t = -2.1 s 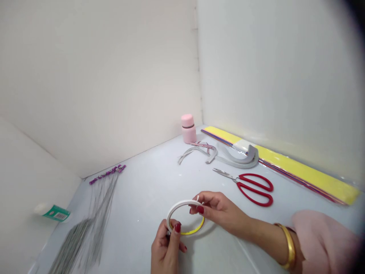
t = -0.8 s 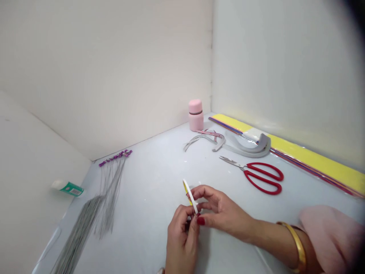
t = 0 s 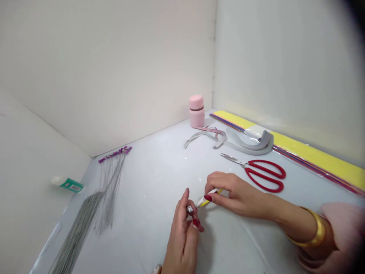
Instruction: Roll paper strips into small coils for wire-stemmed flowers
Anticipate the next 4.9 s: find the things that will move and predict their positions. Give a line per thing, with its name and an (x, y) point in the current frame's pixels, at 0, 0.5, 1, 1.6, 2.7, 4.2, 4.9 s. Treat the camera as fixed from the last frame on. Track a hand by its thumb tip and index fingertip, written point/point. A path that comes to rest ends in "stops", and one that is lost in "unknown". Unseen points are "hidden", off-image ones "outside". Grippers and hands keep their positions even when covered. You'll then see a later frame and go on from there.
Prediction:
white tape roll with yellow core: (209, 198) (206, 193) (206, 193) (205, 190) (205, 190) (203, 199) (202, 199)
left hand: (194, 216)/(193, 194) (192, 212)/(183, 195) (189, 211)/(184, 199) (188, 203)/(187, 206) (194, 212)/(191, 206) (192, 206)/(193, 211) (192, 206)/(194, 212)
right hand: (208, 195)/(208, 201) (206, 194)/(208, 199) (205, 197)/(206, 201) (205, 195)/(204, 199) (205, 196)/(206, 200) (206, 206)/(207, 210) (207, 210)/(207, 215)

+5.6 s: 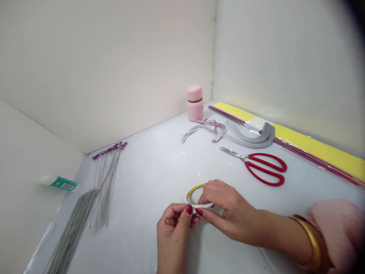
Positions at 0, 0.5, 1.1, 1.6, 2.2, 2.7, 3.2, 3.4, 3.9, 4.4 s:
red-handled scissors: (255, 164) (255, 164) (255, 164) (255, 164) (255, 164) (255, 164) (255, 164) (257, 164) (241, 216) (244, 241)
small paper coil: (194, 211) (194, 211) (193, 210) (194, 211) (194, 208) (195, 206) (188, 203) stops
left hand: (191, 206)/(192, 211) (191, 206)/(192, 210) (190, 206)/(193, 211) (192, 207)/(194, 212) (193, 208)/(195, 206) (196, 210)/(194, 205) (190, 208)/(189, 203) (189, 207)/(187, 201) (185, 205)/(182, 200) (185, 205)/(182, 201)
right hand: (205, 210)/(204, 212) (204, 210)/(205, 213) (204, 210)/(205, 213) (202, 209)/(205, 212) (202, 207)/(202, 211) (203, 206)/(201, 209) (222, 172)/(218, 169) (262, 165)/(254, 160) (251, 219)/(230, 205) (252, 267)/(232, 246)

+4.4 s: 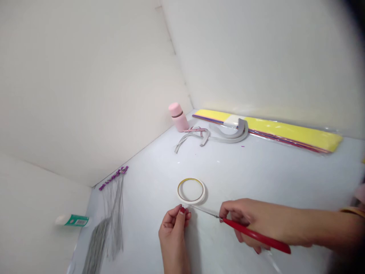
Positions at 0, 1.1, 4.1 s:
red-handled scissors: (237, 226) (227, 229) (243, 176)
left hand: (184, 208)/(182, 206) (183, 210)/(180, 207) (187, 187)/(190, 184)
right hand: (244, 246)/(227, 233) (238, 235)/(219, 228) (245, 176)/(231, 171)

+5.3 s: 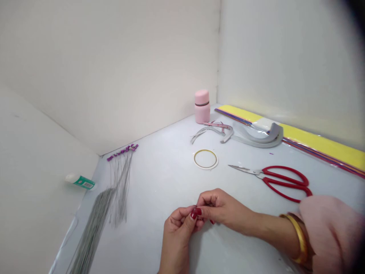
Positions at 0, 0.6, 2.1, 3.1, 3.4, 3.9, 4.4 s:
right hand: (196, 210)/(201, 218) (198, 205)/(201, 219) (197, 213)/(200, 218) (197, 215)/(198, 220) (197, 211)/(197, 221) stops

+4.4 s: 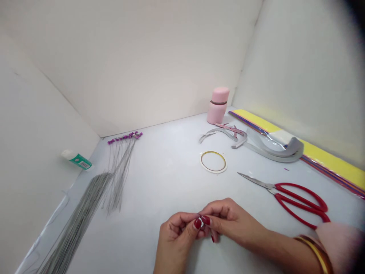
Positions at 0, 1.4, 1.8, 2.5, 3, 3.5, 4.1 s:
small paper coil: (202, 222) (202, 219) (204, 219) (202, 220) (202, 220) (202, 219) (195, 213)
left hand: (201, 220)/(201, 222) (203, 218)/(201, 216) (204, 219)/(201, 217) (203, 219)/(199, 217) (202, 219)/(199, 216) (201, 218)/(199, 215) (196, 213)/(192, 211)
right hand: (203, 220)/(199, 230) (206, 216)/(207, 223) (206, 215)/(208, 224) (207, 219)/(203, 227) (208, 219)/(202, 228) (207, 218)/(202, 228) (209, 209)/(204, 214)

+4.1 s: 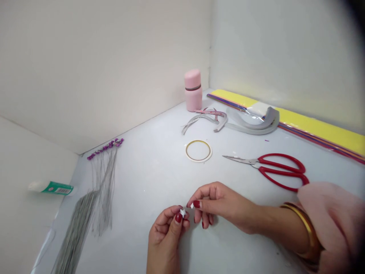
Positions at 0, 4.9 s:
right hand: (194, 206)/(191, 211) outside

